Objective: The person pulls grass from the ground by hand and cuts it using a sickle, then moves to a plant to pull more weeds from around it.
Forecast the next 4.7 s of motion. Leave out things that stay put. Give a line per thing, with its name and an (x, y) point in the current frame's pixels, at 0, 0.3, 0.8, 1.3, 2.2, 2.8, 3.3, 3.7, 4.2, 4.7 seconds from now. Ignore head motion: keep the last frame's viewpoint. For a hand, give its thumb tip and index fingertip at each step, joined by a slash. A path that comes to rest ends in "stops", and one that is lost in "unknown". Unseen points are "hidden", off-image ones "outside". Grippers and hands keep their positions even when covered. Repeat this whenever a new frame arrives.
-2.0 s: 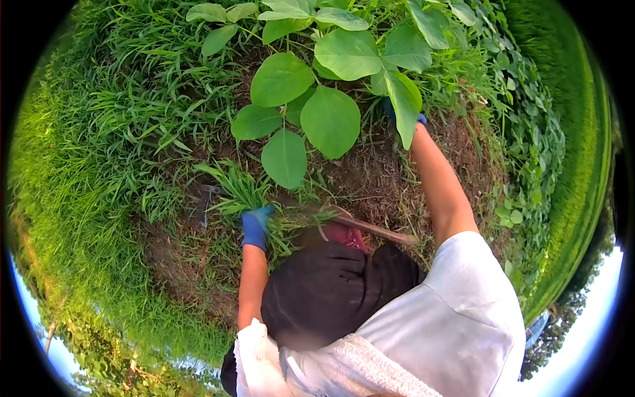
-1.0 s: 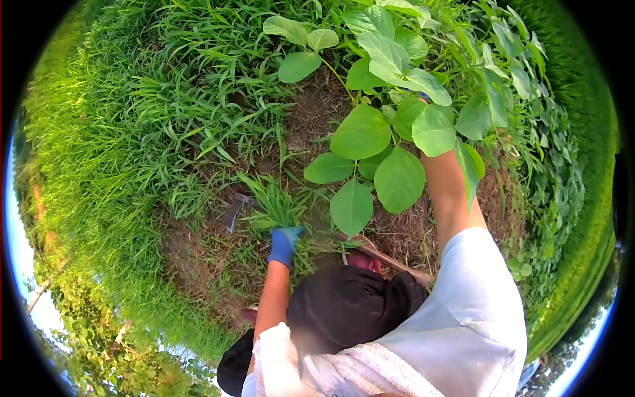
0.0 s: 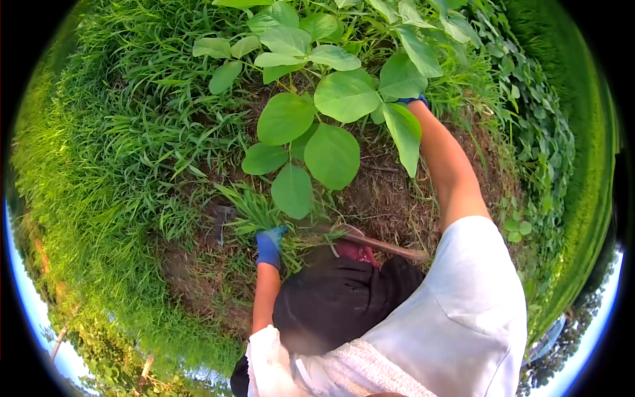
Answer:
bundle of green grass: (264, 219) (264, 219) (263, 219) (266, 220) (280, 215) (281, 213) (266, 241) (238, 270) (254, 248) (254, 247)
handful of weeds: hidden hidden hidden (367, 196) (350, 77) (376, 149) (296, 232) hidden hidden hidden
handful of weeds: hidden hidden hidden hidden hidden hidden hidden hidden (213, 142) (220, 155)
left hand: (274, 223)/(276, 222) (273, 223)/(280, 221) (281, 226)/(279, 221) (284, 224)/(284, 221) (278, 241)/(284, 224) (289, 231)/(292, 219) (290, 245)/(284, 231) (235, 263)/(236, 254) (260, 249)/(255, 246) (261, 247)/(256, 245)
right hand: (387, 89)/(389, 81) (381, 112)/(377, 103) (397, 89)/(399, 80) (370, 163)/(365, 146) (392, 83)/(390, 72) (397, 162)/(392, 150) (284, 243)/(281, 232) (251, 165)/(250, 143) (240, 145)/(251, 137) (222, 168)/(223, 156)

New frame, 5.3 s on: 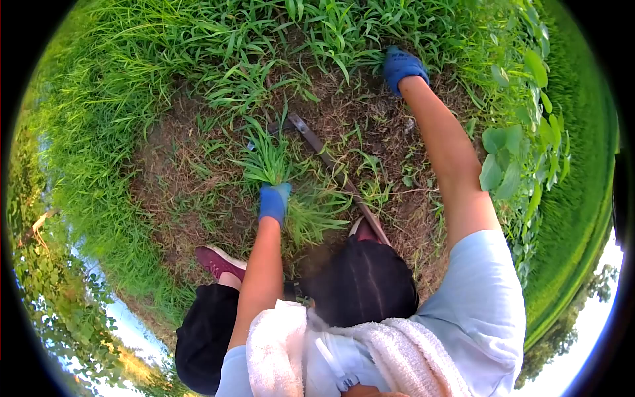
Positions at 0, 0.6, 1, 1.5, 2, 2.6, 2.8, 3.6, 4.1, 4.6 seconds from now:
handful of weeds: (375, 62) (315, 63) (323, 83) (329, 56) (303, 66) (311, 166) (288, 86) (244, 100) (235, 96) (242, 92)
right hand: (390, 61)/(394, 55) (337, 57)/(332, 47) (338, 87)/(337, 84) (354, 50)/(355, 43) (323, 50)/(317, 40) (322, 136)/(316, 138) (307, 91)/(300, 73) (270, 100)/(257, 88) (260, 102)/(260, 95) (267, 80)/(261, 71)

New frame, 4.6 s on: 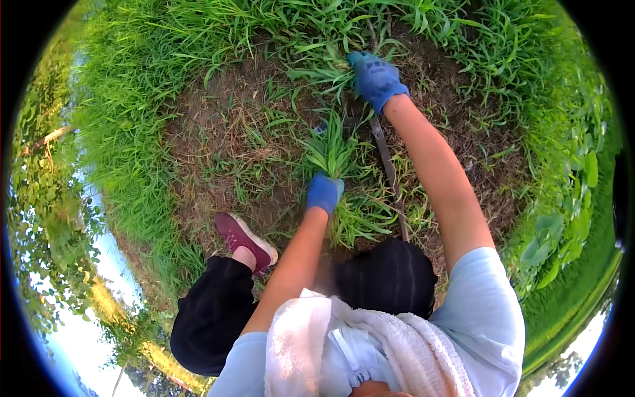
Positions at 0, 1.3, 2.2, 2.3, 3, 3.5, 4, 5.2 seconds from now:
bundle of green grass: (332, 172) (332, 194) (330, 163) (327, 162) (332, 163) stops
handful of weeds: (330, 74) (341, 183) hidden hidden hidden hidden hidden hidden
handful of weeds: hidden hidden hidden (487, 89) (478, 66) (478, 58) (446, 119) (477, 111)
left hand: (332, 183)/(327, 178) (346, 217)/(347, 204) (330, 170)/(327, 175) (331, 172)/(328, 176) (336, 175)/(327, 177) (337, 174)/(330, 177) (338, 173)/(335, 179) (343, 169)/(334, 167)
right hand: (364, 75)/(360, 63) (340, 206)/(333, 196) (463, 130)/(465, 127) (477, 118)/(478, 115) (472, 75)/(471, 69) (481, 68)/(478, 63) (437, 115)/(437, 106) (496, 98)/(498, 92)

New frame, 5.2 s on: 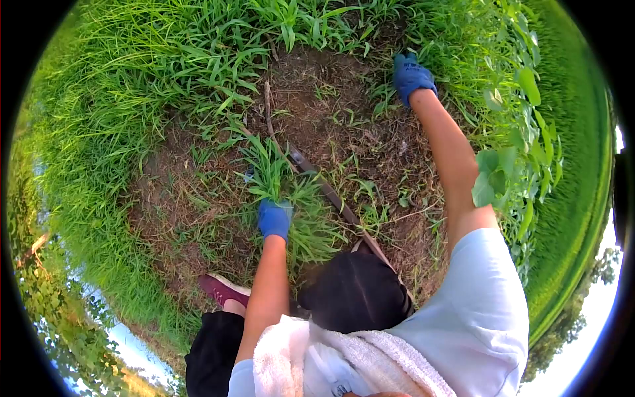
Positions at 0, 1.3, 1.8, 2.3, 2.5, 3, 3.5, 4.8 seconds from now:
handful of weeds: (387, 91) (365, 127) (422, 92) (413, 93) (424, 102) (374, 117) (331, 59) (336, 216)
right hand: (401, 68)/(402, 61) (358, 127)/(358, 119) (432, 81)/(435, 81) (428, 83)/(432, 76) (437, 84)/(442, 85) (379, 117)/(386, 105) (335, 49)/(327, 37) (339, 218)/(343, 215)

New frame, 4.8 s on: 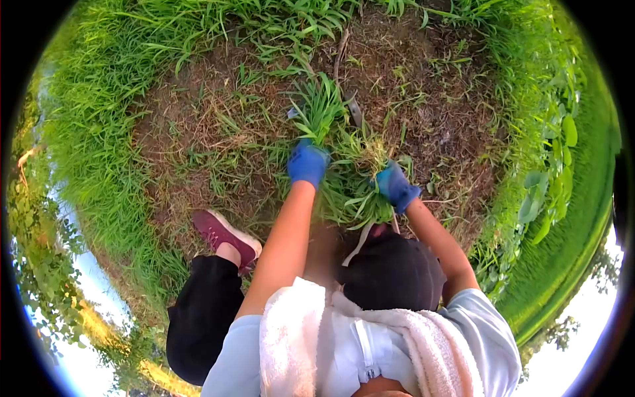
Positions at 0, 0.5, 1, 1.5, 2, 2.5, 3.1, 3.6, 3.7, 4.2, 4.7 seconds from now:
bundle of green grass: (316, 137) (310, 188) (161, 270) (182, 360) hidden hidden hidden hidden hidden hidden hidden
long-handled sickle: (365, 134) (365, 134) (365, 134) (365, 134) (365, 134) (419, 49) (341, 1) (291, 18) (284, 10) outside outside
small wooden stool: hidden (291, 319) (291, 319) (291, 319) (291, 319) (291, 319) (127, 266) (254, 231) (271, 228) (255, 219) hidden
handful of weeds: (367, 181) (316, 243) hidden hidden hidden hidden hidden hidden hidden hidden hidden
left hand: (318, 150)/(312, 146) (334, 222)/(333, 199) (163, 282)/(145, 250) (180, 354)/(168, 357) (293, 298)/(296, 294) (254, 318)/(255, 313) (98, 254)/(104, 252) (230, 273)/(234, 272) (243, 272)/(248, 271) (216, 256)/(223, 256) (200, 248)/(202, 247)
right hand: (371, 183)/(375, 181) (310, 210)/(297, 202) (312, 257)/(302, 246) (288, 258)/(283, 253) (399, 239)/(390, 230) (480, 152)/(494, 133) (239, 0)/outside (178, 50)/(166, 32) (170, 48)/(158, 31) (128, 72)/(129, 49) (78, 96)/(80, 62)

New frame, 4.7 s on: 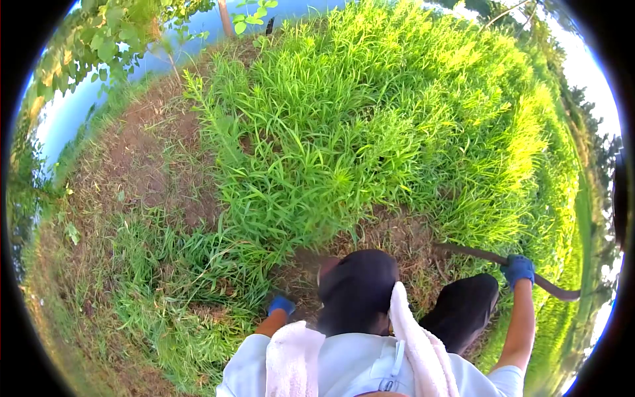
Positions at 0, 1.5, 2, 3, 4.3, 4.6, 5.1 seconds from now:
long-handled sickle: (504, 261) (459, 322) (467, 327) (442, 310) (414, 344) (459, 290) (465, 310)
left hand: (291, 305)/(285, 303) (338, 188)/(331, 190) (422, 216)/(417, 212) (469, 269)/(472, 267) (453, 243)/(453, 244) (469, 260)/(468, 261) (465, 257)/(463, 259)
right hand: (503, 270)/(509, 266) (441, 340)/(433, 345) (449, 338)/(441, 343) (441, 314)/(429, 322) (414, 355)/(408, 360) (452, 296)/(445, 301) (455, 312)/(448, 316)

